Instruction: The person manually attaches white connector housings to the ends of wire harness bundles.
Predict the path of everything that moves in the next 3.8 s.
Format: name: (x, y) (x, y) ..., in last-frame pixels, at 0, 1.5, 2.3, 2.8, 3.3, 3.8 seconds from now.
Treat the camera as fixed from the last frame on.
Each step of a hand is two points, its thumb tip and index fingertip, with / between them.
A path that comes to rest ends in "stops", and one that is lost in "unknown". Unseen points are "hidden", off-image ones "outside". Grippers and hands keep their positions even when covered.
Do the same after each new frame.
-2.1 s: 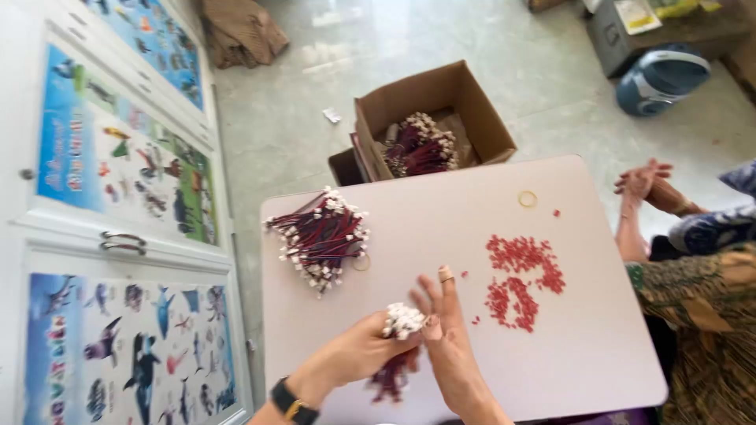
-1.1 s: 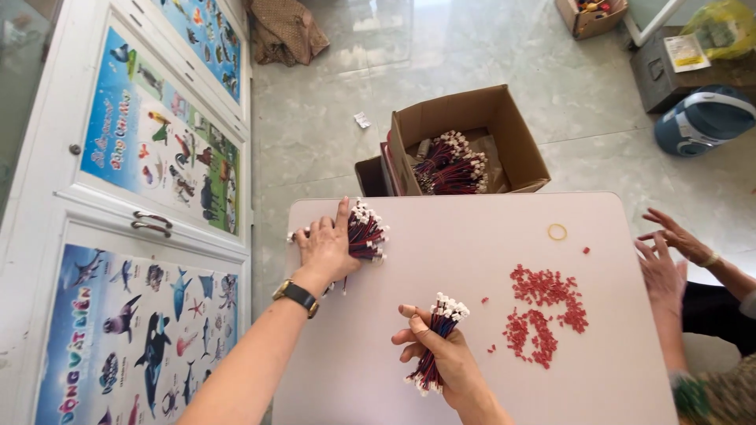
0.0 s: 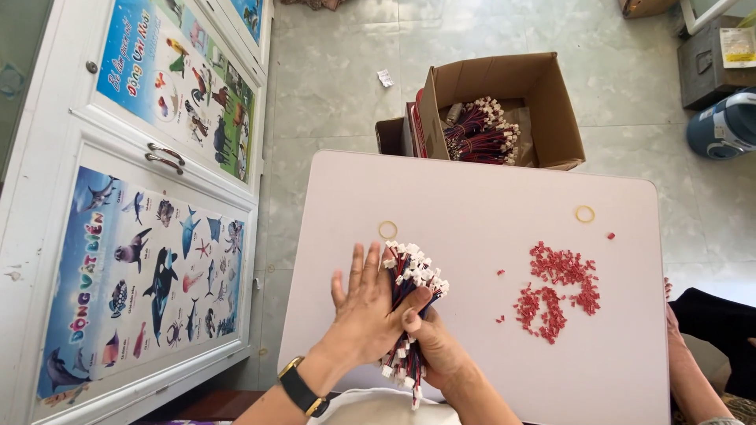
wire bundle with white connectors on both ends: (412, 316) (412, 385) (414, 404) (432, 372) (448, 331) (451, 324)
left hand: (430, 300)/(385, 251) (437, 399)/(456, 325) (434, 345)/(478, 336) (458, 389)/(472, 366) (405, 253)/(404, 238) (390, 243)/(387, 239)
right hand: (413, 313)/(388, 293) outside/(381, 408) outside/(380, 394) unknown

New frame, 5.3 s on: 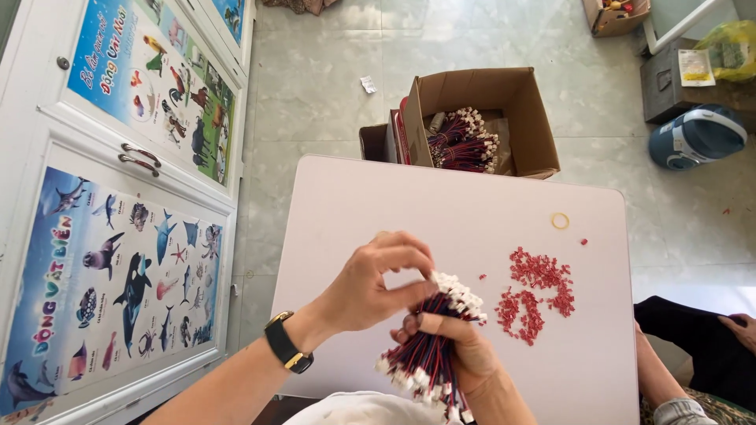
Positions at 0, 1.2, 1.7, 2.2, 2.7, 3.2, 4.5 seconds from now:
wire bundle with white connectors on both ends: (437, 342) (417, 362) (440, 328) (445, 325) (448, 328) (451, 331) (358, 387)
yellow rubber band: hidden hidden (416, 299) (397, 291) (450, 331) (419, 331) (340, 386)
left hand: (434, 297)/(430, 287) (383, 242)/(381, 239) (410, 295)/(408, 297) (389, 295)/(382, 294) (430, 387)/(455, 305) (375, 353)/(369, 370) (350, 363)/(351, 369)
right hand: (422, 321)/(416, 313) (388, 360)/(389, 350) (418, 305)/(416, 285) (422, 305)/(424, 300) (390, 365)/(380, 324) (436, 297)/(432, 299) (377, 376)/(367, 348)

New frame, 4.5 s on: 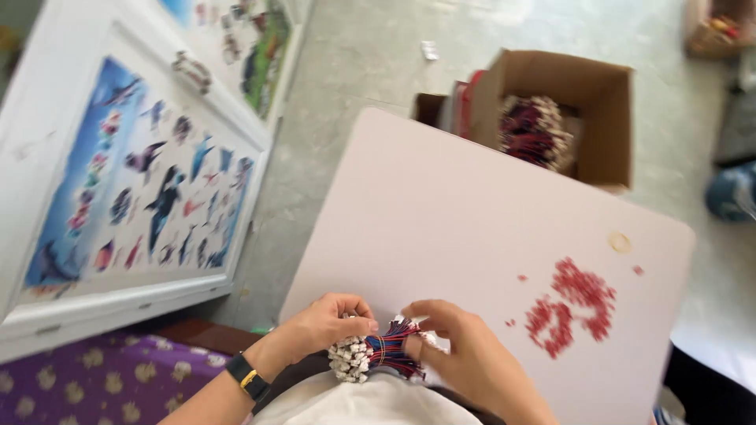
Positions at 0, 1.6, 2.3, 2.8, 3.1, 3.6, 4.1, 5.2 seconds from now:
wire bundle with bare terminal ends: hidden hidden (552, 116) (540, 117) (547, 105) (488, 193) (441, 264) (423, 259)
yellow rubber band: hidden hidden hidden hidden hidden hidden (458, 233) (428, 230)
pile of small red plastic pieces: (571, 306) (571, 306) (571, 306) (571, 306) (571, 306) (571, 306) (571, 306) (601, 288)
left hand: (373, 325)/(370, 330) (301, 220)/(282, 203) (359, 252)/(350, 227) (355, 242)/(350, 222) (368, 241)/(357, 215) (424, 175)/(422, 160) (444, 231)/(435, 228) (416, 228)/(416, 226)
right hand: (407, 348)/(401, 318) (558, 277)/(535, 252) (568, 136)/(566, 92) (549, 136)/(546, 107) (564, 125)/(563, 101) (519, 160)/(486, 148) (450, 256)/(446, 216) (577, 275)/(598, 255)

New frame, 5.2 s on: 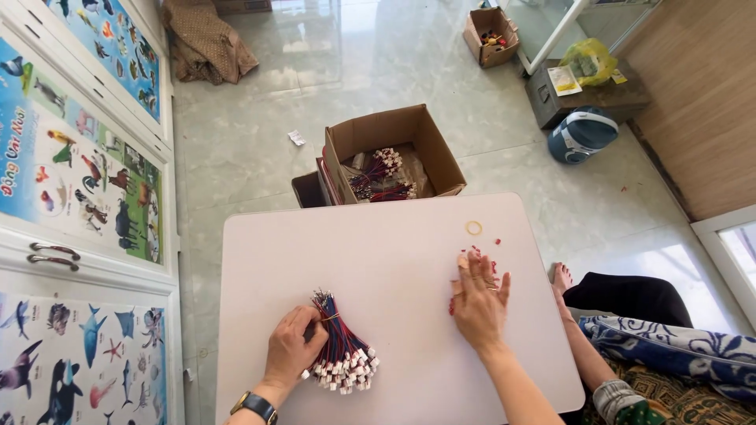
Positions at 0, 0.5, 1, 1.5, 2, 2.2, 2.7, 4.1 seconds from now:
wire bundle with bare terminal ends: (339, 344) (341, 343) (340, 342) (345, 345) (363, 340) (356, 330) (355, 340) (357, 347)
yellow rubber band: (330, 318) (332, 317) (331, 317) (338, 321) (360, 315) (359, 312) (352, 321) hidden
pile of small red plastic pieces: (475, 287) (473, 307) (469, 307) (472, 298) stops
left hand: (319, 322)/(317, 320) (319, 323)/(317, 322) (316, 324)/(314, 321) (328, 324)/(324, 322) (346, 322)/(345, 317) (352, 320)/(349, 318) (343, 330)/(337, 331) (302, 315)/(304, 309)
right hand: (461, 283)/(468, 258) (453, 277)/(468, 242) (448, 349)/(478, 281) (356, 323)/(360, 289) (349, 337)/(348, 311) (357, 329)/(368, 289) (347, 336)/(368, 292) (347, 352)/(341, 317)

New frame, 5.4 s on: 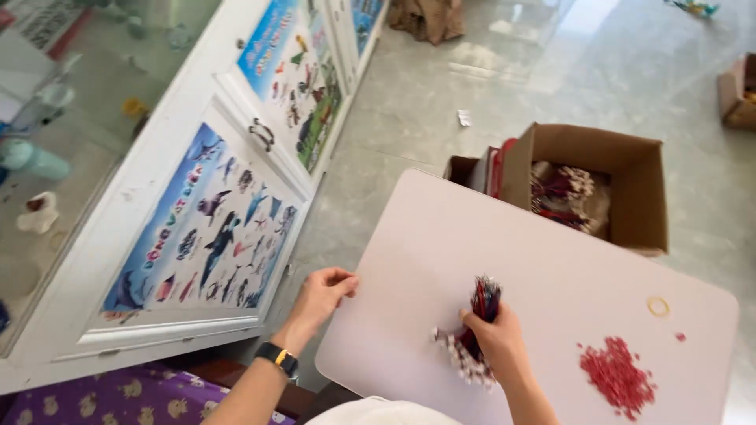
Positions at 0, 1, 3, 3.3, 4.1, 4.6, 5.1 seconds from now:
wire bundle with bare terminal ends: (477, 331) (464, 310) stops
yellow rubber band: hidden (529, 314) (672, 293) stops
teal box of white connector housings: hidden hidden hidden hidden hidden (621, 296) (465, 216)
left hand: (357, 282)/(358, 285) (545, 320)/(539, 314) outside outside (591, 410)/(570, 406) (553, 289)/(502, 223) (405, 201)/(384, 189)
right hand: (459, 310)/(467, 311) (549, 327)/(538, 321) unknown

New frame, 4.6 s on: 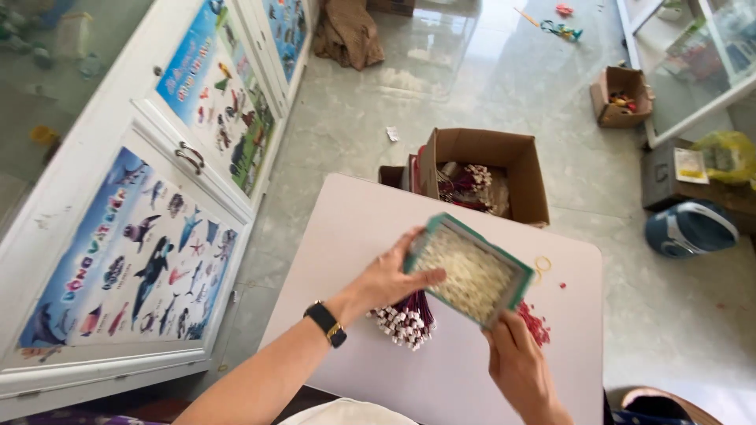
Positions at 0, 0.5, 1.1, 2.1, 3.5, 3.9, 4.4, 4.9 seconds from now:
teal box of white connector housings: (469, 270) (392, 222) (398, 209) (437, 212) stops
handful of white connector housings: hidden hidden hidden (460, 221) hidden hidden (432, 298) (439, 304)
single red and blue wire harness: hidden hidden hidden hidden (380, 273) (406, 273) (400, 282) (408, 294)
left hand: (437, 271)/(420, 227) (357, 213)/(346, 204) (373, 233)/(362, 212) (385, 295)/(375, 292) (383, 238)/(387, 240) (404, 263)/(401, 272) (401, 275)/(401, 282) (409, 281)/(406, 289)
right hand: (491, 337)/(494, 330) (443, 306)/(456, 289) (405, 211)/(400, 201) (458, 199)/(452, 204) (381, 304)/(377, 310) (428, 261)/(417, 266) (439, 274)/(414, 264) (434, 282)/(427, 275)

